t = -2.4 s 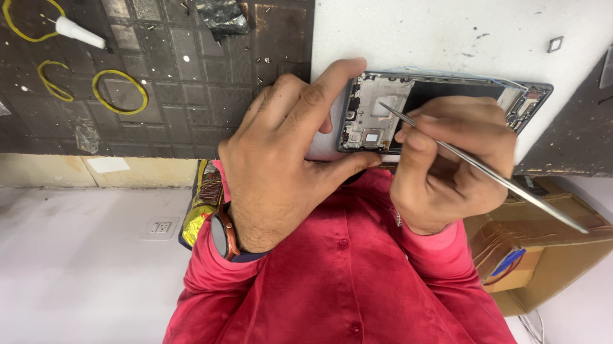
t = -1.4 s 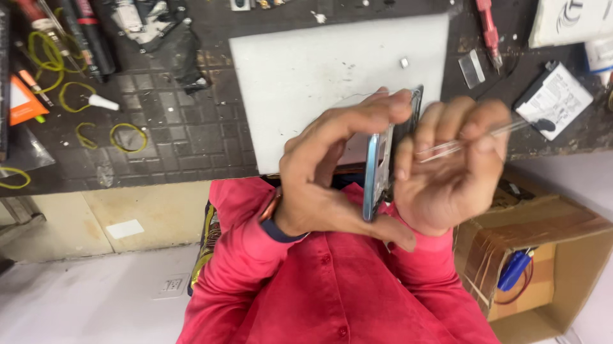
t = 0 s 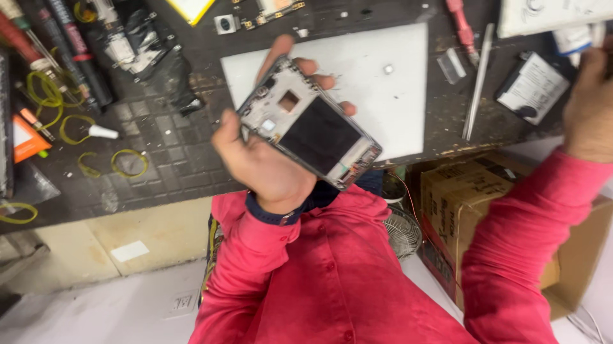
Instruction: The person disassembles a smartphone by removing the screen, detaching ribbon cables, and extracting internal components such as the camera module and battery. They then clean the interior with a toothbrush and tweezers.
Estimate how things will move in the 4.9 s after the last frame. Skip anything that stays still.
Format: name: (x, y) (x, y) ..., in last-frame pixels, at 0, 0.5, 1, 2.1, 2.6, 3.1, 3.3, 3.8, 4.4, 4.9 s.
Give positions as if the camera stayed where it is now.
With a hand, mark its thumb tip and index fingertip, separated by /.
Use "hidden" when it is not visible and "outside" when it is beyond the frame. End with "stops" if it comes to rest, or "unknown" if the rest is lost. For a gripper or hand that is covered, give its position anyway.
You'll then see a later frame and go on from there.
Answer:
white and orange toothbrush: hidden hidden hidden (346, 143) (346, 136) (334, 139) (337, 141) (333, 147) (335, 138) (357, 155)
left hand: (217, 112)/(283, 47) (232, 95)/(289, 52) (244, 100)/(304, 74) (247, 96)/(297, 90) (246, 98)/(298, 91) (246, 97)/(296, 90) (247, 97)/(293, 97) (248, 98)/(305, 84) (251, 100)/(300, 88) (251, 98)/(297, 94)
right hand: (588, 67)/(590, 57) (589, 142)/(601, 127) unknown

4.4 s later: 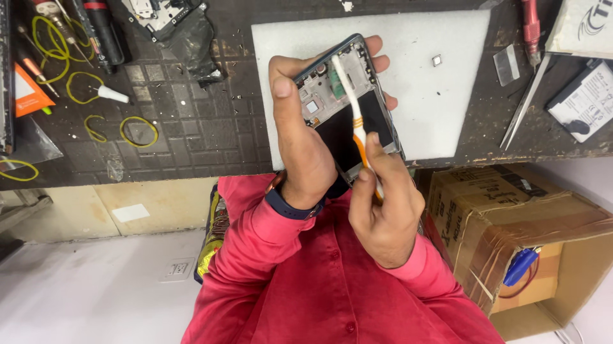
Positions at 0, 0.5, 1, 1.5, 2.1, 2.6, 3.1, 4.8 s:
metal tweezers: (526, 101) (526, 101) (526, 101) (526, 101) (526, 101) (526, 101) (526, 101) (580, 201)
white and orange toothbrush: (359, 131) (380, 152) (400, 126) (375, 126) (367, 132) (376, 129) (369, 137) (534, 62)
left hand: (275, 81)/(331, 73) (276, 78)/(327, 79) (282, 76)/(330, 92) (284, 82)/(335, 93) (284, 84)/(332, 95) (283, 78)/(331, 93) (282, 79)/(330, 95) (291, 85)/(344, 67)
right hand: (374, 173)/(379, 150) (394, 182)/(402, 160) (416, 161)/(418, 122) (390, 164)/(381, 128) (396, 166)/(387, 127) (404, 159)/(389, 118) (385, 163)/(377, 129) (608, 209)/(585, 214)

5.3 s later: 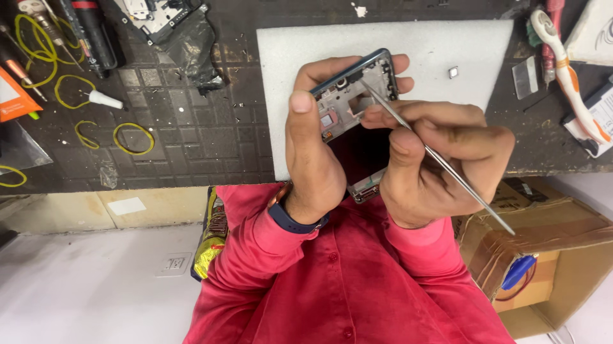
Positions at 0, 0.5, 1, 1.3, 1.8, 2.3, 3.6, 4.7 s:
metal tweezers: (438, 158) (421, 156) (424, 162) (424, 160) (426, 161) (432, 163) (430, 156) (440, 156)
left hand: (295, 99)/(357, 75) (297, 98)/(357, 88) (298, 100)/(354, 95) (300, 101)/(353, 92) (300, 100)/(353, 92) (301, 98)/(351, 93) stops
right hand: (401, 132)/(440, 123) (387, 124)/(427, 129) (389, 128)/(427, 131) (388, 132)/(427, 130) (388, 128)/(424, 126) (388, 131)/(428, 130) (392, 129)/(429, 125) (393, 133)/(431, 119)

